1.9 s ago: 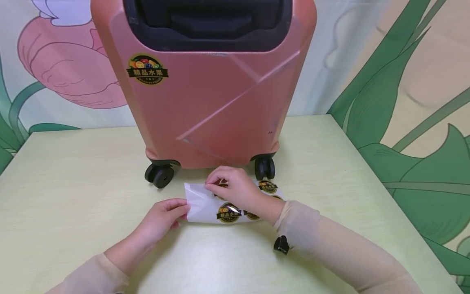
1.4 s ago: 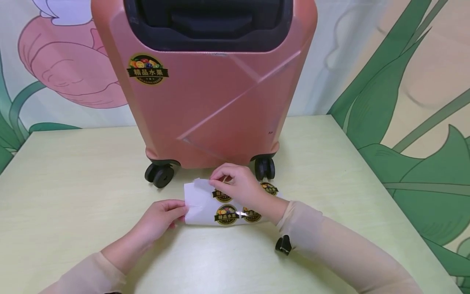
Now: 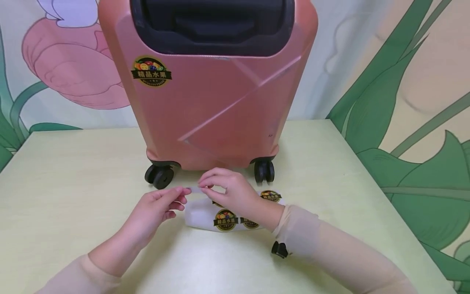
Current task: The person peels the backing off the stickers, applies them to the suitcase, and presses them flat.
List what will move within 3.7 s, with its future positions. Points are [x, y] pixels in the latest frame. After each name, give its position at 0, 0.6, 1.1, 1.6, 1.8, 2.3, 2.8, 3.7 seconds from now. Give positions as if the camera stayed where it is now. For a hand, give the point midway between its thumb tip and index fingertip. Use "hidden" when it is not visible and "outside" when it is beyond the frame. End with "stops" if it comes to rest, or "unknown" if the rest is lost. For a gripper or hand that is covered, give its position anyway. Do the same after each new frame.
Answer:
round black and gold fruit sticker: [196, 189] [198, 182] [200, 179] [199, 171] [199, 169] [200, 167] [202, 155] [204, 125]
left hand: [192, 188] [196, 185] [195, 183] [193, 176] [192, 174] [194, 172] [193, 159] [166, 81]
right hand: [203, 187] [202, 190] [204, 184] [215, 167] [216, 167] [217, 168] [219, 157] [223, 133]

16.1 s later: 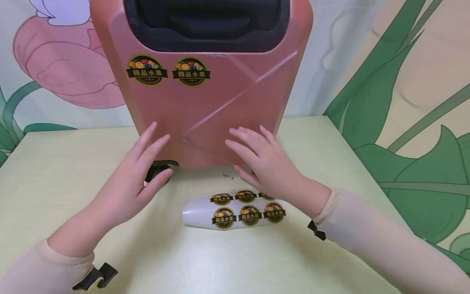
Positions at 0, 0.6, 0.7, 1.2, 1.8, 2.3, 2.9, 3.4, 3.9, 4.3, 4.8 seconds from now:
white sticker backing sheet: [234, 210] [234, 210] [234, 210] [233, 209] [231, 204] [225, 197] [227, 193] [227, 192] [225, 192] stops
round black and gold fruit sticker: [224, 218] [224, 218] [224, 218] [224, 217] [225, 209] [221, 198] [222, 192] [221, 190] [222, 190] [221, 189] [220, 186]
left hand: [176, 154] [182, 194] [181, 199] [185, 204] [185, 193] [211, 205] [217, 199] [220, 194] stops
right hand: [231, 154] [237, 198] [238, 203] [232, 214] [230, 205] [226, 196] [221, 196] [220, 196] [221, 194] [220, 195] [222, 190]

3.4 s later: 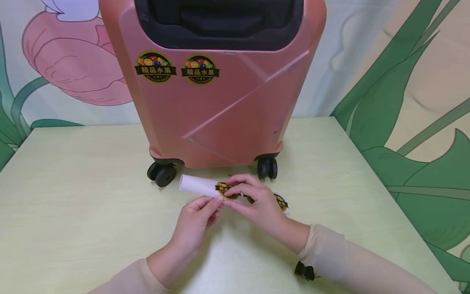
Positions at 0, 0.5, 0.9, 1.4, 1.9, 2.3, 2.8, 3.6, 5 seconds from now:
white sticker backing sheet: [233, 193] [231, 192] [231, 193] [231, 190] [228, 188] [233, 189] [243, 197] stops
round black and gold fruit sticker: [227, 190] [228, 190] [227, 190] [226, 186] [232, 182] [237, 175] [236, 178] [227, 186] [219, 177]
left hand: [225, 194] [226, 195] [226, 194] [225, 195] [223, 196] [223, 198] [230, 207] [219, 191] [207, 182]
right hand: [225, 196] [227, 195] [225, 195] [228, 190] [234, 180] [241, 171] [241, 174] [227, 193] [234, 178]

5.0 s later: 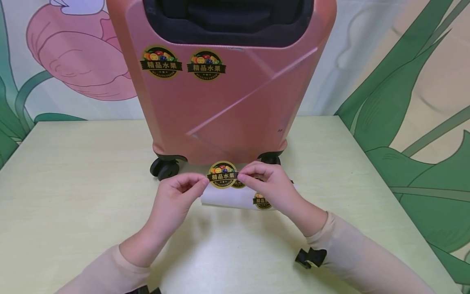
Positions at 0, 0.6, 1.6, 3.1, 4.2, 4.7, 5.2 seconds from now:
round black and gold fruit sticker: [222, 175] [226, 165] [179, 112] [165, 100] stops
left hand: [211, 180] [191, 154] [147, 89] [152, 91] [151, 91] [153, 90] [153, 87]
right hand: [238, 176] [240, 169] [200, 123] [187, 113] stops

